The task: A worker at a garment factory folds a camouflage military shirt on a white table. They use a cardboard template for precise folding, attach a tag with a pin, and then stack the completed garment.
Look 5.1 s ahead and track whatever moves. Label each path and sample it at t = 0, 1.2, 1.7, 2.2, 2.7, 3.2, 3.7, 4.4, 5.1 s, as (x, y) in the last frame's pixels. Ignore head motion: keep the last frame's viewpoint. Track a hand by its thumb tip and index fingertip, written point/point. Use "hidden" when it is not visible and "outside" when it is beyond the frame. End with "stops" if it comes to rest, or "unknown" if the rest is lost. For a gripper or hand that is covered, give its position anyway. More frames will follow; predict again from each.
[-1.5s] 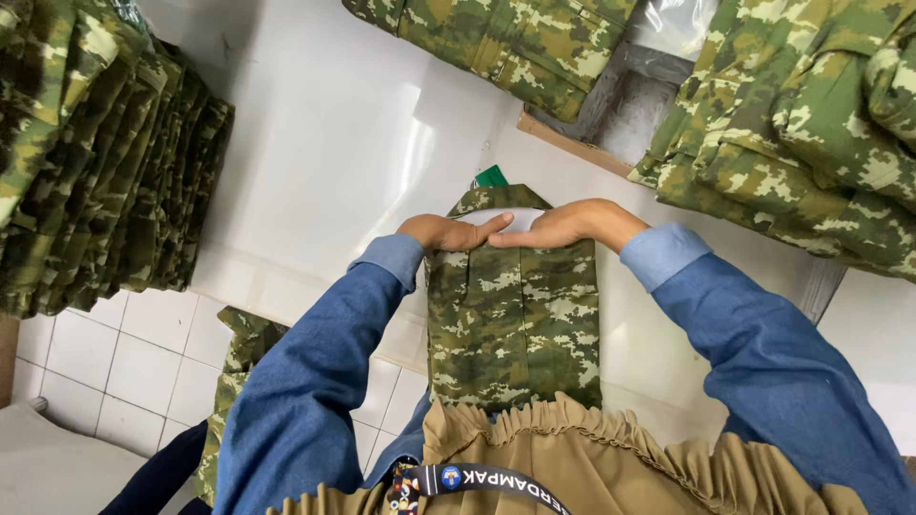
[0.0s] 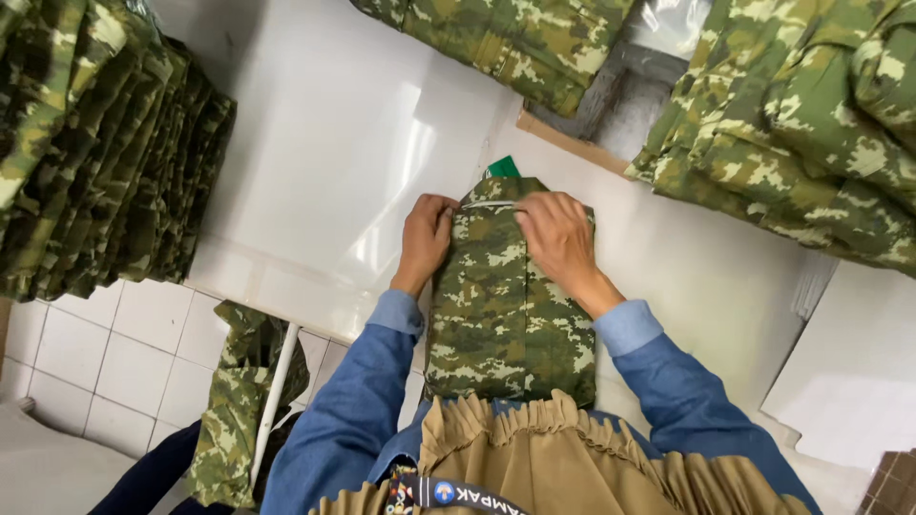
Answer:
camouflage shirt: (511, 293) (503, 320) (493, 309) (490, 296) (480, 304) (483, 303) (486, 304) (498, 299) (501, 298)
left hand: (450, 214)/(457, 212) (426, 260)/(431, 253) (422, 238)/(414, 248) (418, 233)/(414, 239) (415, 236)/(413, 236) (413, 235)/(412, 236) (410, 237)/(406, 235) (520, 235)/(521, 210) (533, 208)/(525, 214)
right hand: (523, 222)/(521, 216) (450, 243)/(453, 238) (565, 104)/(598, 77) (566, 107)/(584, 88) (403, 227)/(399, 226) (404, 220)/(403, 220) (439, 245)/(426, 229) (533, 221)/(536, 212) (561, 144)/(562, 125)

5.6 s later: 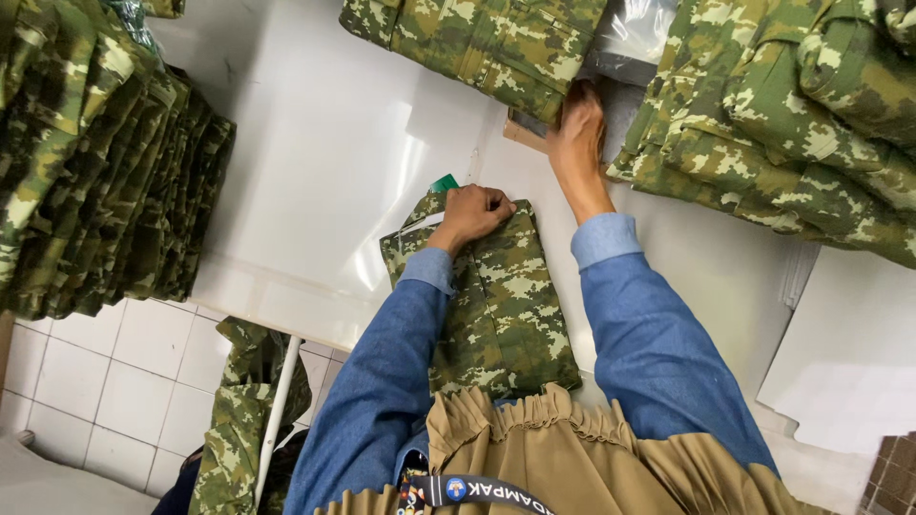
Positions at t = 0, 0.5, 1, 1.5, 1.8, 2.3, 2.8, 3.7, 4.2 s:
camouflage shirt: (487, 298) (490, 303) (488, 304) (489, 303) (489, 303) (487, 301) (481, 302) (453, 275) (456, 270)
green tag with plastic packet: (444, 183) (444, 183) (444, 183) (444, 183) (444, 183) (444, 183) (444, 183) (444, 183) (444, 203)
left hand: (517, 209)/(501, 225) (513, 218)/(508, 218) (515, 220)/(507, 219) (513, 221)/(508, 221) (512, 221)/(506, 220) (513, 217)/(506, 221) (416, 336)/(385, 330) (446, 383)/(458, 388) (416, 196)/(434, 185)
right hand: (551, 116)/(578, 76) (525, 216)/(519, 212) (519, 203)/(513, 201) (512, 201)/(508, 194) (512, 208)/(507, 203) (518, 215)/(516, 214) (557, 233)/(567, 217) (457, 316)/(456, 288) (472, 246)/(466, 225)

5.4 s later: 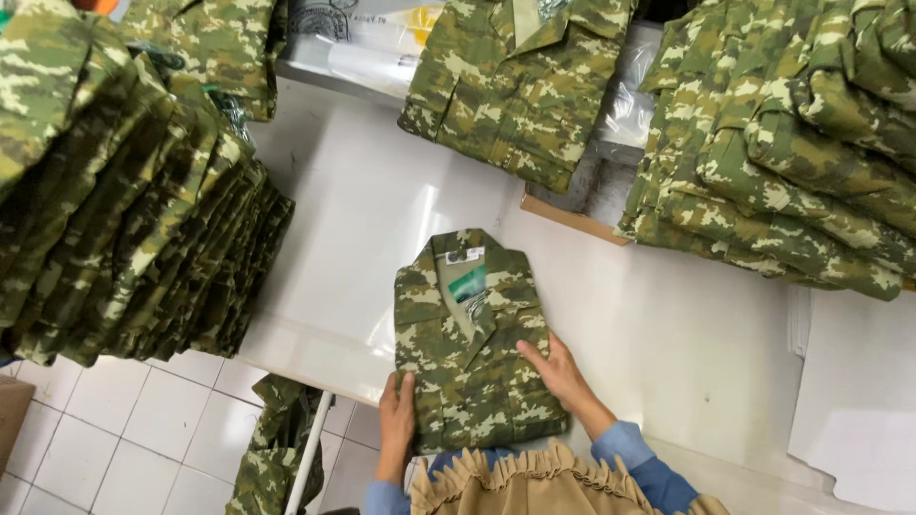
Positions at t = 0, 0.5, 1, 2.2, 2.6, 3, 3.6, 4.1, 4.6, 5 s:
camouflage shirt: (475, 346) (530, 15) (524, 28) (595, 115) stops
camouflage shirt: (275, 451) (275, 451) (275, 451) (275, 451) (275, 451) (275, 451) outside outside outside (554, 464)
left hand: (406, 381)/(396, 374) (422, 41)/(414, 55) (431, 57)/(419, 62) (422, 284)/(408, 268) outside outside outside outside outside (428, 380)/(393, 350)
right hand: (520, 346)/(547, 327) (597, 65)/(641, 49) (587, 70)/(632, 61) (536, 230)/(557, 192) (460, 492)/(444, 479) (408, 483)/(397, 478) outside outside (594, 398)/(604, 360) (716, 422)/(756, 433)

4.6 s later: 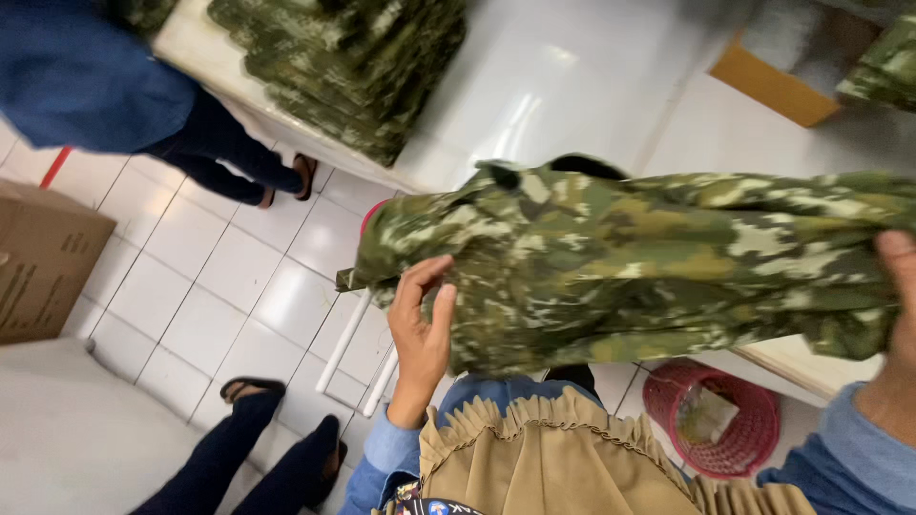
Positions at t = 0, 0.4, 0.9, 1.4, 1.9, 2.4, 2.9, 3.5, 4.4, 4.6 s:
camouflage shirt: (601, 265) (690, 270) (732, 262) (707, 271) (740, 265) (727, 257) (733, 265) (728, 270) (731, 264) (752, 257)
green tag with plastic packet: hidden (739, 143) (739, 143) (764, 170) (720, 213) (716, 207) (715, 216) (714, 227) (727, 226) (735, 212)
left hand: (455, 292)/(454, 267) (575, 211)/(540, 181) (599, 179)/(592, 186) (599, 178)/(593, 187) (744, 173)/(760, 171) (749, 178)/(740, 175) (748, 185)/(726, 194) (747, 195)/(743, 204) (765, 194)/(766, 198) (786, 172)/(779, 182)
right hand: (816, 191)/(823, 166) (862, 291)/(896, 311) (856, 235)/(896, 221) (807, 175)/(847, 141) (781, 231)/(770, 220) (756, 174)/(748, 174) (767, 205)/(769, 181) (735, 255)/(763, 198) (742, 249)/(741, 231) (769, 239)/(767, 217)

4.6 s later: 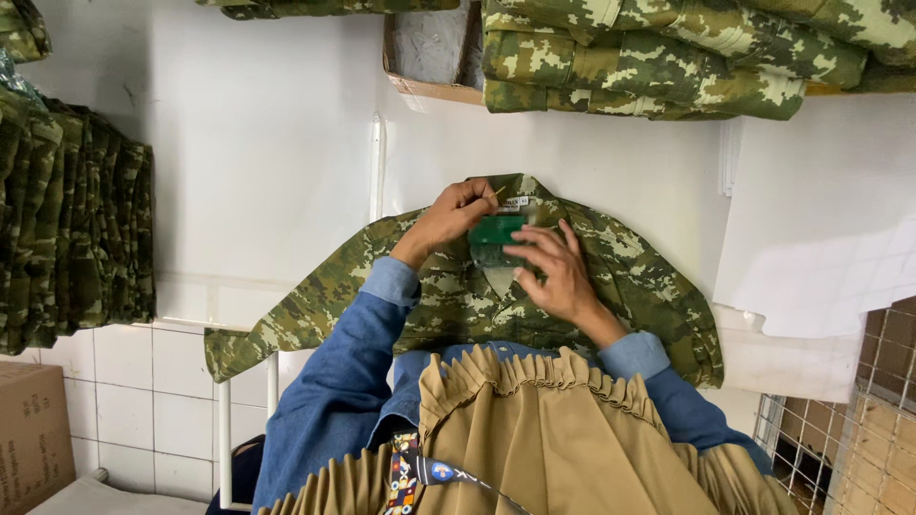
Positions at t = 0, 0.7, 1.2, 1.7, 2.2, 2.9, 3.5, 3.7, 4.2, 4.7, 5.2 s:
camouflage shirt: (494, 308) (499, 300) (501, 303) (513, 308) (501, 333) (696, 431) (438, 279) (436, 280) (436, 277) (444, 262) (457, 276)
left hand: (499, 209)/(498, 218) (464, 199)/(460, 214) (491, 245)/(497, 262) (394, 274)/(364, 238) (382, 269)/(368, 291) (375, 294)/(352, 275) (268, 217)/(248, 179) (355, 280)/(348, 245) (382, 272)/(364, 241) (394, 285)/(375, 253) (393, 282)/(375, 252)
right hand: (519, 270)/(509, 249) (539, 188)/(539, 204) (500, 280)/(521, 227) (712, 435)/(742, 417) (610, 270)/(629, 294) outside (332, 391)/(330, 352) (525, 322)/(562, 304) (572, 272)/(587, 243) (743, 403)/(740, 400) (634, 313)/(670, 296)

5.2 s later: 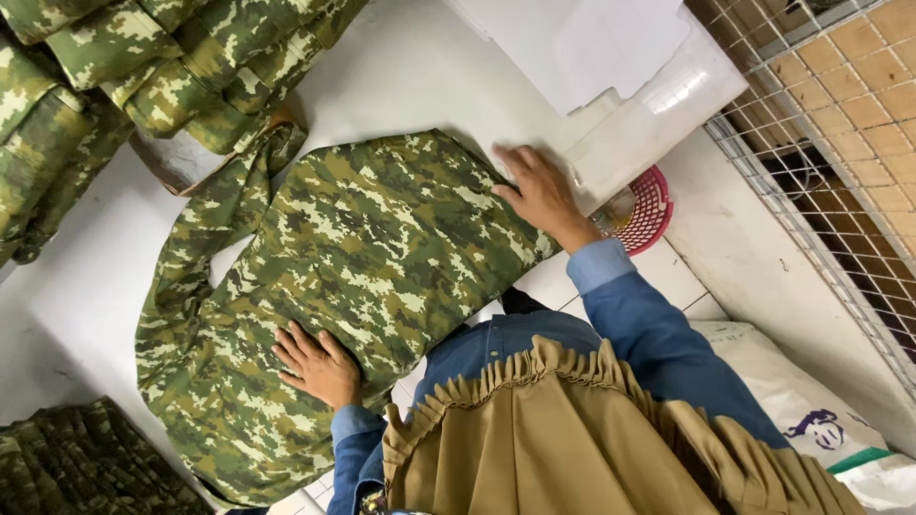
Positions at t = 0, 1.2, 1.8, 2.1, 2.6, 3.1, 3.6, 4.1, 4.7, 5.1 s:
camouflage shirt: (351, 293) (349, 290) (311, 303) (310, 307) (315, 310) (320, 289) (313, 290) (315, 281) stops
left hand: (323, 340)/(292, 331) (325, 339)/(294, 328) (324, 334)/(292, 325) (324, 335)/(292, 326) (336, 338)/(304, 325) (288, 297)/(257, 275) (202, 287)/(173, 287) (286, 343)/(251, 340) (271, 292)/(234, 291) (263, 295)/(227, 294)
right hand: (503, 194)/(513, 156) (506, 239)/(523, 228) (428, 315)/(391, 292) (491, 300)/(444, 263) (344, 176)/(333, 149) (405, 115)/(424, 98) (395, 114)/(414, 98) (434, 127)/(459, 133) (426, 100)/(450, 89) (401, 135)/(406, 90)

